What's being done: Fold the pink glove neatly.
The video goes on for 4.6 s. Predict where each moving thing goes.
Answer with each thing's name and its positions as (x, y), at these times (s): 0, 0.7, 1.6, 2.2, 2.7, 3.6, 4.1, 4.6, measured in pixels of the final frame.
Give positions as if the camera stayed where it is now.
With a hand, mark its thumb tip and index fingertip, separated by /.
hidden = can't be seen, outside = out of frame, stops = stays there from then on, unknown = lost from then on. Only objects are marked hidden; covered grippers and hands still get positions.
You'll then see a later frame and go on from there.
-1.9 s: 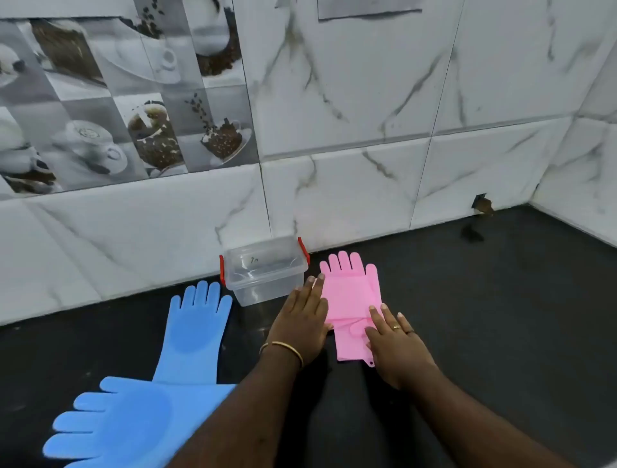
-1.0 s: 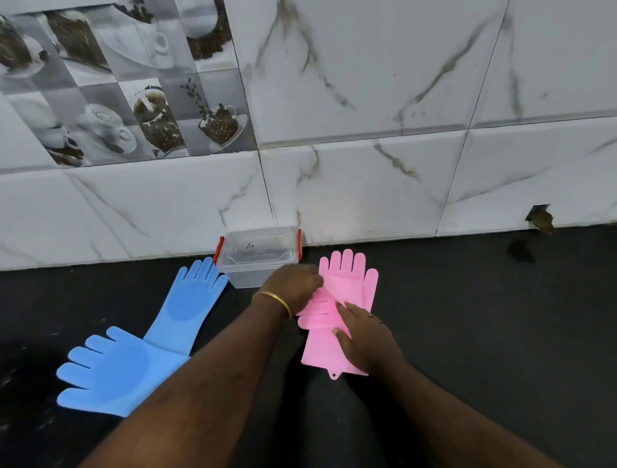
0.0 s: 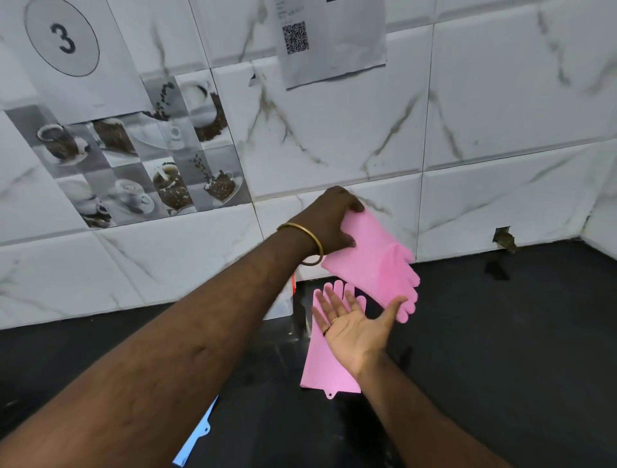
pink rubber glove: (374, 261) (325, 374) (318, 416) (323, 422) stops
pink rubber glove: (326, 352) (326, 352) (326, 352) (332, 330) (350, 304) (274, 281) (199, 292) (202, 290)
left hand: (352, 240)/(356, 204) (262, 391)/(260, 346) (270, 395)/(263, 378) (345, 303)/(343, 308) (335, 299)/(345, 285) (274, 244)/(297, 233) (220, 247)/(232, 237) (175, 289)/(187, 283)
right hand: (397, 292)/(339, 283) (363, 367)/(362, 358) (403, 387)/(406, 400) (369, 362)/(377, 354) (372, 348)/(369, 347) (287, 321)/(276, 351) (251, 306)/(221, 298) (309, 265)/(290, 257)

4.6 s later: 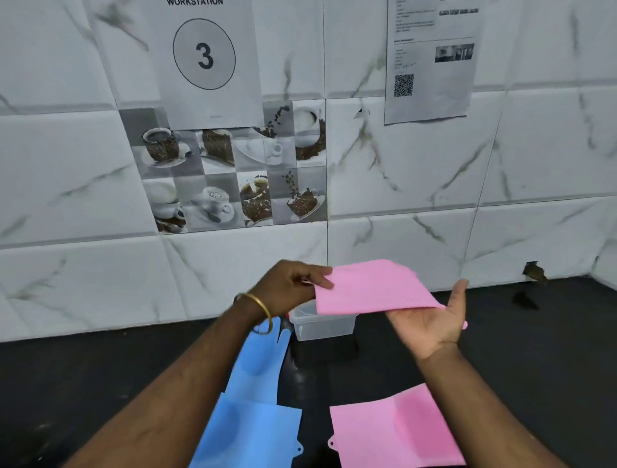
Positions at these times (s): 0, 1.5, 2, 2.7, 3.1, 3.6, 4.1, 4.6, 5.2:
pink rubber glove: (403, 429) (403, 429) (403, 429) hidden hidden (427, 426) (452, 423) (451, 438) (438, 425)
pink rubber glove: (381, 288) (460, 417) (450, 432) (442, 434) (443, 433) (453, 428) (468, 425) (472, 439) (455, 420)
left hand: (317, 291)/(330, 285) (374, 445)/(354, 398) (364, 461)/(344, 413) (352, 436)/(327, 429) (351, 440)/(328, 430) (367, 408)/(361, 399) (428, 403)/(408, 383) (473, 417)/(437, 376) (432, 422)/(395, 412)
right hand: (459, 273)/(409, 268) (474, 393)/(459, 385) (469, 414)/(459, 399) (469, 422)/(473, 399) (469, 429)/(495, 389) (399, 383)/(403, 371) (404, 438)/(415, 381) (452, 392)/(446, 404) (465, 406)/(455, 395)

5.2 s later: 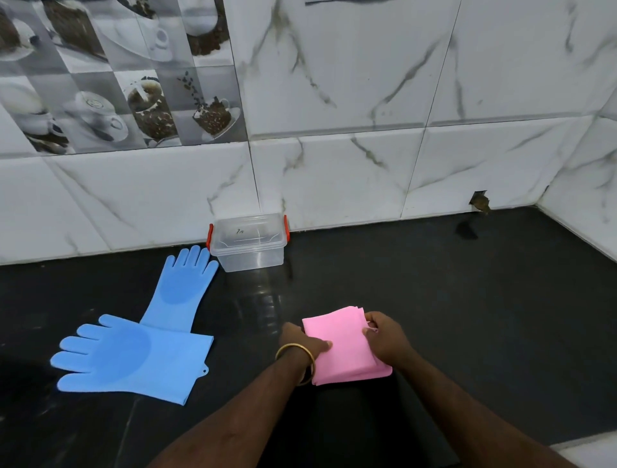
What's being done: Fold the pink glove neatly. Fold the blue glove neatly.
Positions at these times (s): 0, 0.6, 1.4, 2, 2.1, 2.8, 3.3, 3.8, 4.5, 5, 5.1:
pink rubber glove: (345, 345) (359, 328) (334, 313) (357, 278) (355, 288) (355, 299) (352, 301) stops
pink rubber glove: (345, 345) (360, 325) (343, 308) (353, 280) (351, 290) (352, 300) stops
blue rubber glove: (135, 357) (135, 357) (135, 357) (135, 357) (135, 357) (135, 357) (135, 357) (135, 357) (145, 358) (169, 337) (183, 332)
left hand: (333, 345)/(305, 336) (350, 312)/(345, 299) (316, 299)/(329, 325) (333, 285)/(326, 265) (333, 300)/(327, 283) (333, 322)/(320, 305) (333, 323)/(326, 313) (202, 315)/(194, 314) (88, 346)/(57, 352) (113, 346)/(104, 339) (123, 339)/(112, 331)
right hand: (368, 330)/(364, 320) (372, 304)/(378, 313) (347, 301)/(349, 300) (379, 287)/(367, 278) (378, 299)/(372, 288) (390, 317)/(386, 301) (389, 313)/(385, 302) (267, 311)/(277, 297) (190, 353)/(196, 347) (214, 311)/(211, 310) (232, 303)/(228, 303)

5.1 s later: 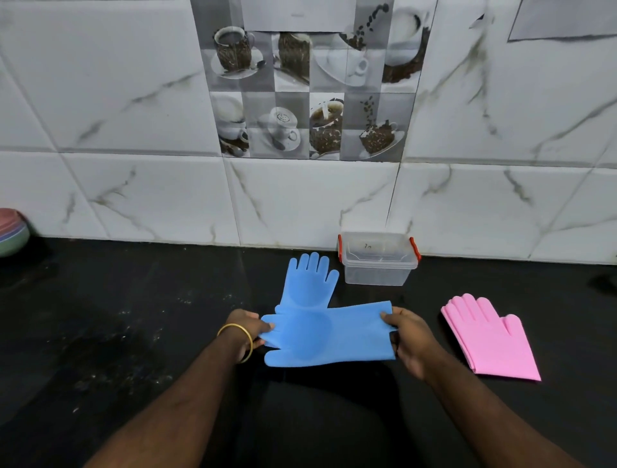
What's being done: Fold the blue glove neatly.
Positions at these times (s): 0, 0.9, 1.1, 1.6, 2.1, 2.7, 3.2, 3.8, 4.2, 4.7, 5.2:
blue rubber glove: (328, 335) (399, 365) (403, 364) (395, 369) (395, 369) (395, 369) (395, 369) (395, 369) (395, 369) (395, 369) (390, 368)
blue rubber glove: (308, 285) (308, 285) (308, 285) (308, 285) (302, 282) (330, 279) (320, 258) (360, 276) (395, 329) (392, 360) (391, 363)
left hand: (273, 330)/(261, 320) (338, 364)/(339, 352) (333, 345)/(327, 336) (332, 328)/(325, 327) (307, 307)/(303, 300) (324, 264)/(323, 258) (338, 311)/(344, 304) (288, 269)/(320, 259) (331, 305)/(355, 309) (348, 347)/(351, 350) (335, 353)/(327, 355)
right hand: (383, 317)/(377, 316) (471, 363)/(468, 350) (466, 354)/(465, 342) (423, 361)/(424, 345) (368, 358)/(372, 343) (356, 259)/(301, 285) (331, 239)/(325, 246) (422, 269)/(408, 271) (463, 315)/(454, 316) (459, 345)/(453, 342) (457, 363)/(465, 348)

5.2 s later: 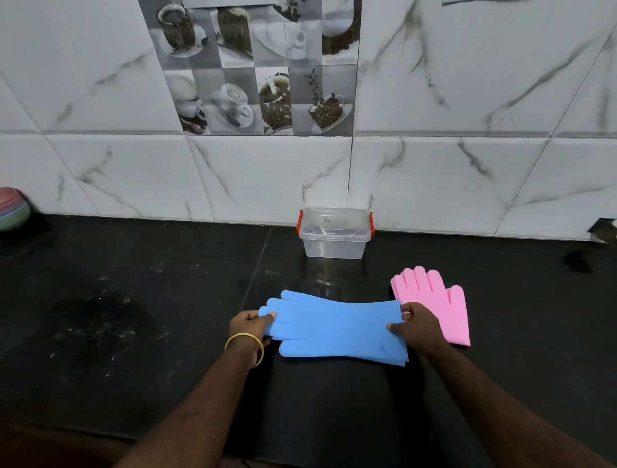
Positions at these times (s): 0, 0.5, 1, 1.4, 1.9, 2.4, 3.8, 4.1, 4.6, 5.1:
blue rubber glove: (326, 330) (322, 329) (317, 327) (313, 326) (299, 323) (284, 317) (256, 273) (241, 262) (244, 302) (236, 294)
blue rubber glove: (335, 328) (335, 328) (316, 325) (312, 324) (298, 322) (283, 316) (255, 273) (240, 262) (244, 302) (235, 294)
left hand: (275, 315)/(269, 317) (272, 315)/(265, 318) (256, 312)/(251, 312) (302, 313)/(300, 305) (340, 317)/(330, 297) (321, 285)/(328, 298) (244, 260)/(266, 286) (240, 260)/(264, 263) (235, 308)/(249, 301) (224, 304)/(225, 300)
right hand: (388, 327)/(400, 314) (387, 350)/(410, 345) (371, 334)/(382, 339) (355, 329)/(367, 332) (358, 326)/(353, 316) (317, 293)/(309, 295) (271, 261)/(273, 260) (249, 291)/(245, 282) (260, 308)/(266, 305) (253, 310)/(260, 301)

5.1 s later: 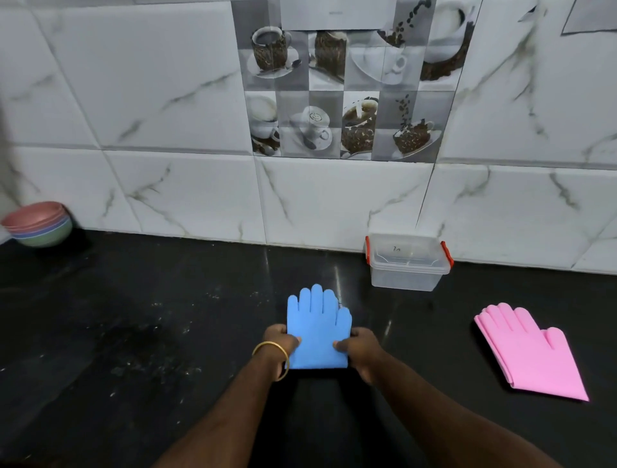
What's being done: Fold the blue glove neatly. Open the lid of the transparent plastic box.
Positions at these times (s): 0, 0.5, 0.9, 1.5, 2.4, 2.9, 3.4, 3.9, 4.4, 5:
transparent plastic box with red clips: (407, 261) (407, 261) (407, 261) (407, 260) (422, 320) (432, 330) (425, 331) stops
left hand: (300, 340)/(297, 335) (323, 318)/(296, 312) (383, 282)/(346, 267) (380, 236)/(366, 242) (386, 298)/(378, 296) (382, 298)/(375, 304) (360, 307)/(358, 317) (461, 316)/(419, 274) (469, 345)/(437, 296) (465, 348)/(438, 298)
right hand: (335, 349)/(337, 338) (370, 340)/(381, 329) (438, 301)/(455, 299) (439, 236)/(446, 245) (465, 300)/(461, 304) (397, 315)/(396, 291) (396, 317)/(393, 292) (429, 302)/(436, 277) (474, 309)/(464, 321) (469, 325)/(462, 331)

